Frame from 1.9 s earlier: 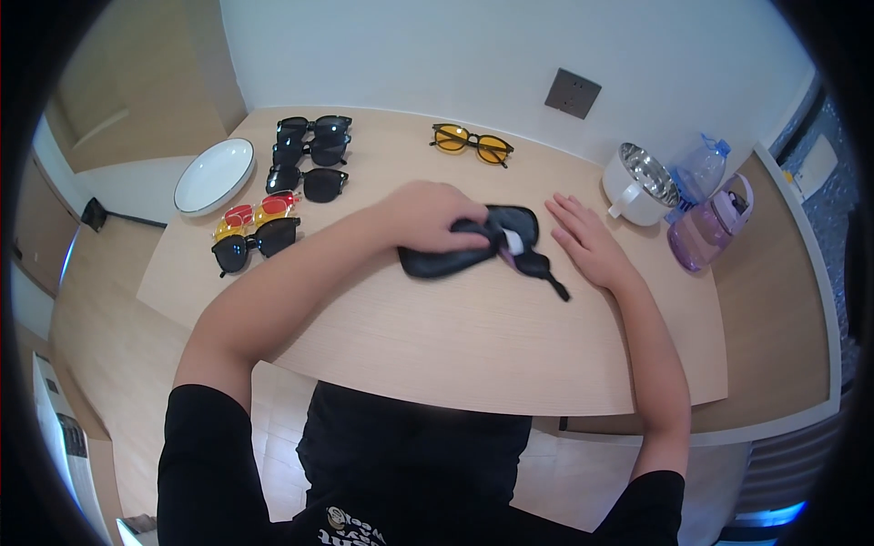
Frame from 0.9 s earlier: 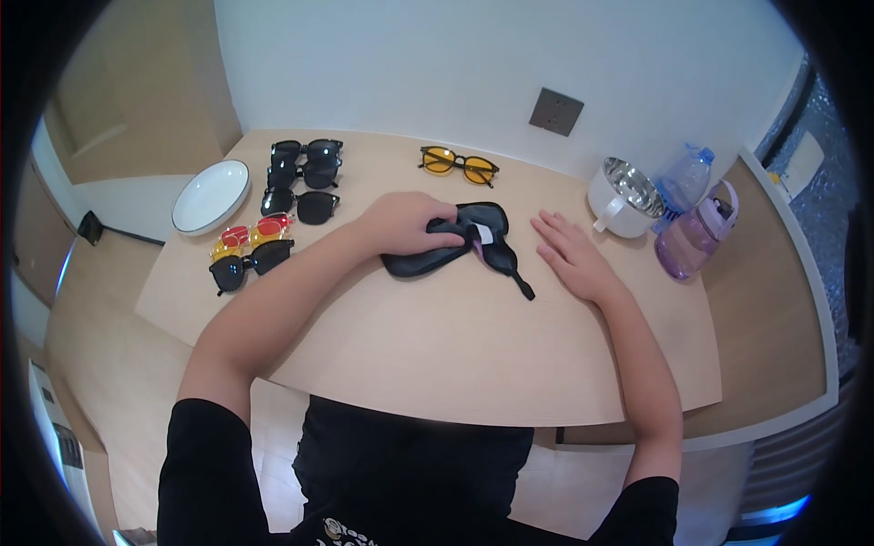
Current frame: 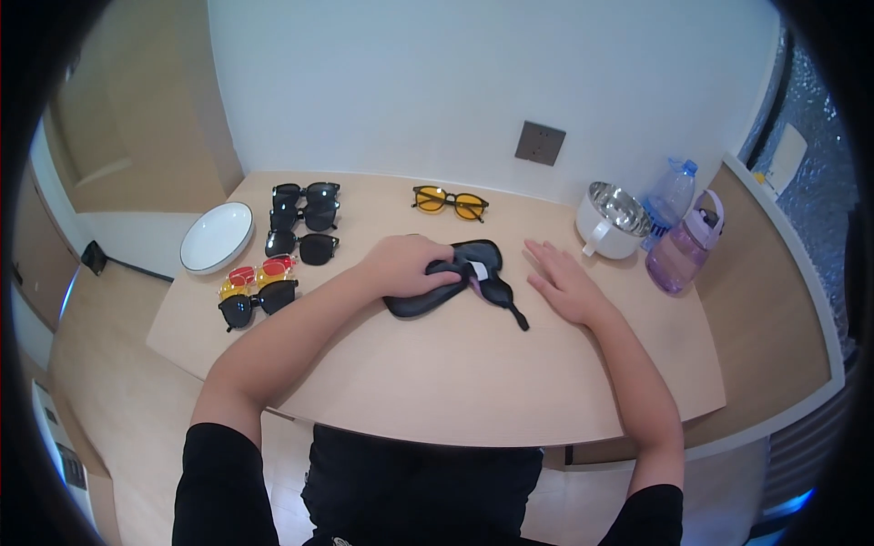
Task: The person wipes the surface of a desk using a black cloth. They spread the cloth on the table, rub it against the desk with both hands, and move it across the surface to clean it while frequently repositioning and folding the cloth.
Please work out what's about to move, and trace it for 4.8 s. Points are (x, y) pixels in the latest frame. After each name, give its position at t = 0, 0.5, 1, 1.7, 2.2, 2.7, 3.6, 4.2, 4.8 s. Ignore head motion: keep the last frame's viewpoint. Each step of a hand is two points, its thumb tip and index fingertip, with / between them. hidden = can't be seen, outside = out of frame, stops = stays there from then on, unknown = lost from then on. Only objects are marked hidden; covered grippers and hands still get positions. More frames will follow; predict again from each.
black cloth: (456, 278) (463, 280) (482, 281) (483, 286) (492, 301) (501, 296) (499, 279) (496, 277) (478, 315)
left hand: (457, 281)/(439, 271) (462, 297)/(453, 280) (469, 272)/(478, 242) (445, 257)/(421, 266) (444, 257)/(426, 266) (436, 239)/(414, 251) (431, 239)/(416, 248) stops
right hand: (531, 277)/(529, 243) (500, 309)/(485, 282) (544, 262)/(540, 253) (500, 290)/(516, 278) (484, 364)/(504, 361) (512, 283)/(537, 289) (535, 279)/(527, 254) (522, 269)/(550, 277) (478, 332)/(501, 336)

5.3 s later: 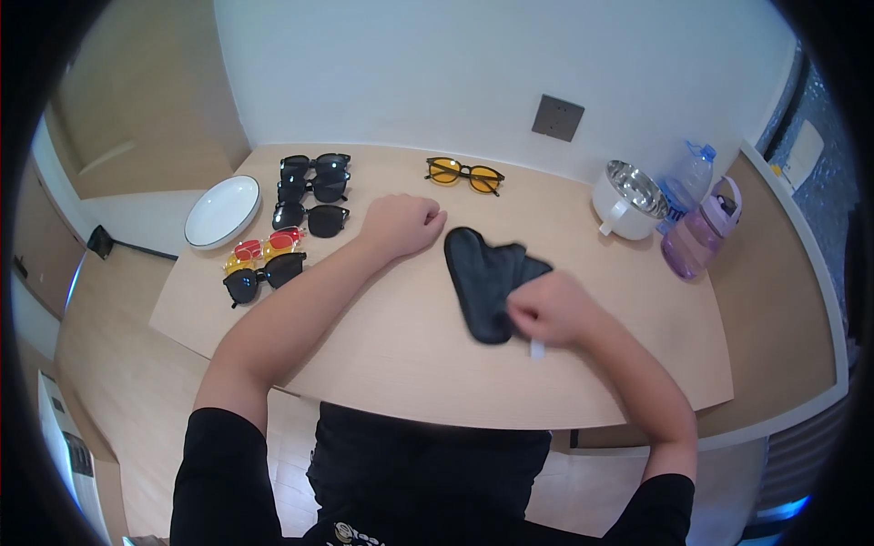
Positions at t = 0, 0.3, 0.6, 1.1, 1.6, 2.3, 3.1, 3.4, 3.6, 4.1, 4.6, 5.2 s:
black cloth: (498, 284) (472, 313) (505, 272) (473, 309) (509, 272) (497, 292) (495, 291) (484, 321) (482, 317) (503, 283) (492, 294) (484, 324)
right hand: (512, 313)/(526, 316) (486, 333)/(509, 333) (532, 262)/(549, 268) (499, 306)/(519, 307) (534, 266)/(558, 269) (516, 286)/(542, 287) (518, 281)/(536, 286) (497, 347)/(510, 340) (500, 319)/(518, 317) (515, 299)/(528, 299) (509, 291)/(529, 294) (482, 352)/(504, 348)

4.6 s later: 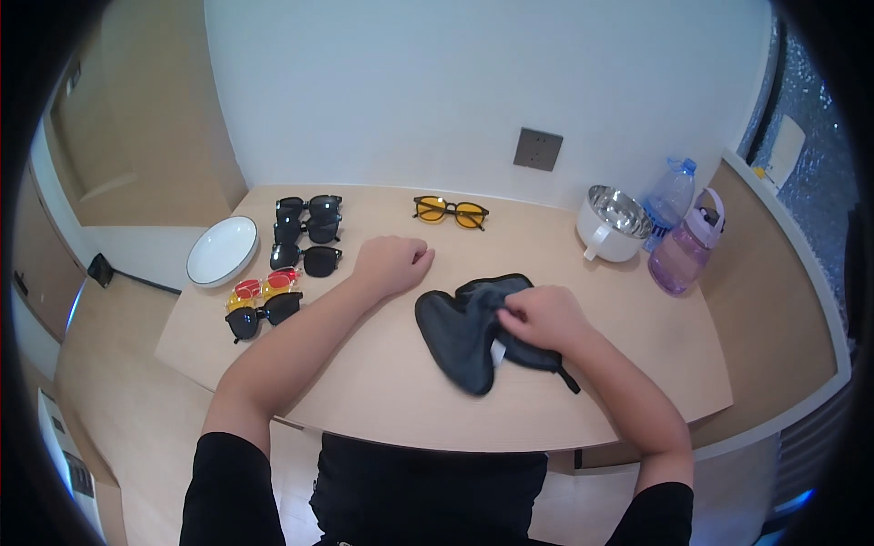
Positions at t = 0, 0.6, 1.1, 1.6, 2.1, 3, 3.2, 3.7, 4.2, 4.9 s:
black cloth: (481, 325) (473, 355) (500, 310) (490, 332) (478, 349) (470, 346) (468, 346) (474, 343) (489, 319) (490, 308)
right hand: (497, 322)/(516, 323) (471, 382)/(494, 376) (518, 309)/(531, 311) (515, 317)/(538, 321) (470, 378)/(498, 375) (470, 361)/(492, 351) (468, 351)/(463, 316) (512, 342)/(455, 310) (519, 326)/(481, 291) (499, 312)/(479, 278)

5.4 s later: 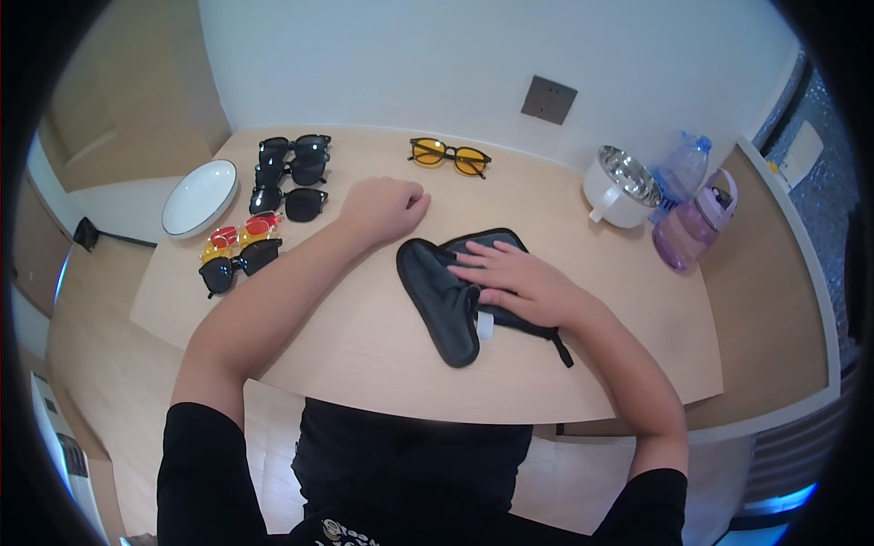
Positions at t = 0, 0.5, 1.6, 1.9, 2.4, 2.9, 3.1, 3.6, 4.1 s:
black cloth: (472, 289) (497, 249) (489, 255) (479, 270) (462, 284) (467, 283) (457, 295) (460, 281) (478, 274)
right hand: (480, 296)/(451, 268) (508, 250)/(496, 222) (505, 255)/(492, 230) (489, 291)/(468, 265) (485, 283)/(461, 261) (482, 316)/(453, 284) (476, 328)/(446, 303) (487, 285)/(465, 260) (492, 296)/(470, 275)

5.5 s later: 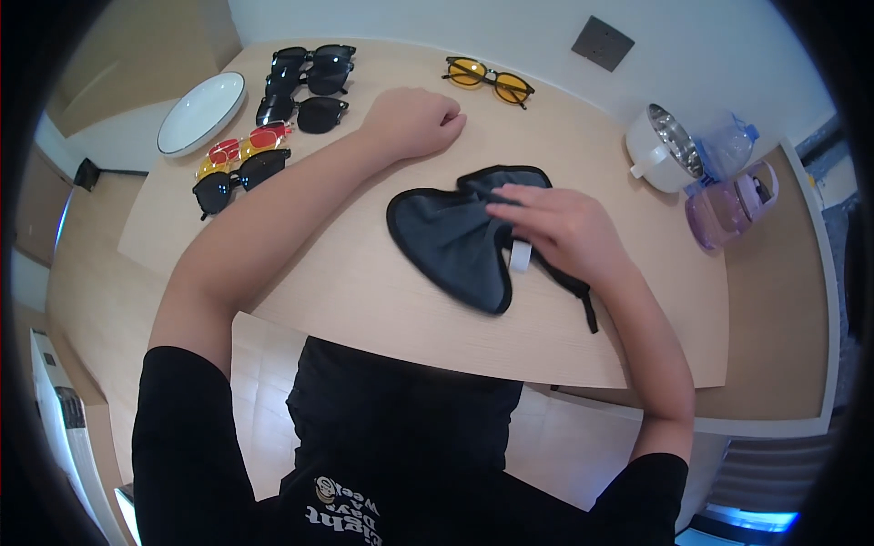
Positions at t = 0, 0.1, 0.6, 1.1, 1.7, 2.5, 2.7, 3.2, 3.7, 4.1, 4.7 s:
black cloth: (485, 232) (501, 211) (523, 193) (492, 217) (508, 227) (520, 211) (482, 247) (532, 202) (493, 236) (544, 194) (500, 218)
right hand: (516, 232)/(498, 210) (531, 209)/(518, 186) (537, 208)/(529, 184) (527, 217)/(504, 196) (522, 253)/(520, 229) (525, 240)/(534, 222) (486, 303)/(497, 279) (539, 207)/(549, 197) (494, 264)/(505, 247) (547, 193)/(555, 188) (510, 234)/(517, 220)

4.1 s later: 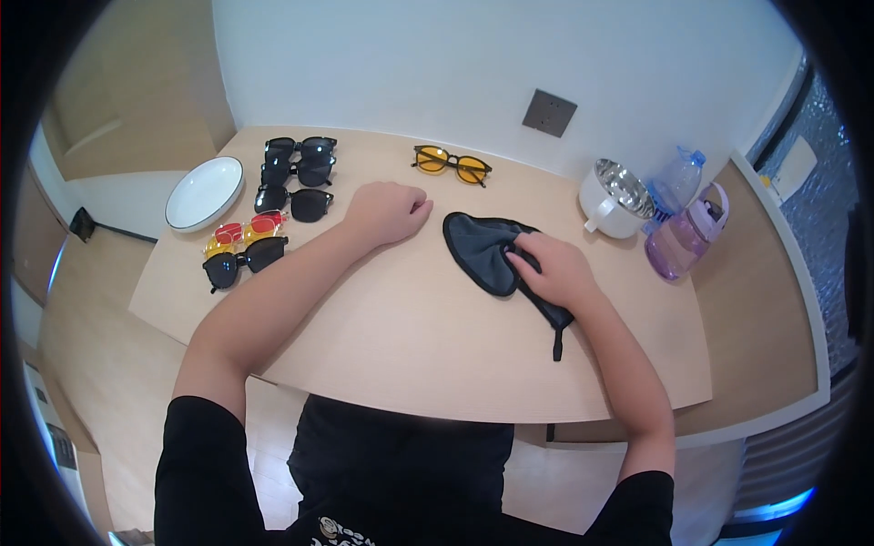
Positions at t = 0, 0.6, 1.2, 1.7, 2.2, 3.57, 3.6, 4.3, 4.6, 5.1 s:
black cloth: (508, 258) (469, 285) (471, 300) (508, 270) (471, 298) (509, 255) (510, 255) (458, 299) (479, 270) (469, 329)
right hand: (510, 257)/(518, 252) (478, 298)/(485, 285) (461, 350)/(473, 330) (512, 272)/(527, 264) (478, 341)/(483, 322) (514, 260)/(523, 251) (521, 254)/(529, 245) (466, 327)/(439, 302) (490, 278)/(475, 256) (472, 386)/(456, 338)

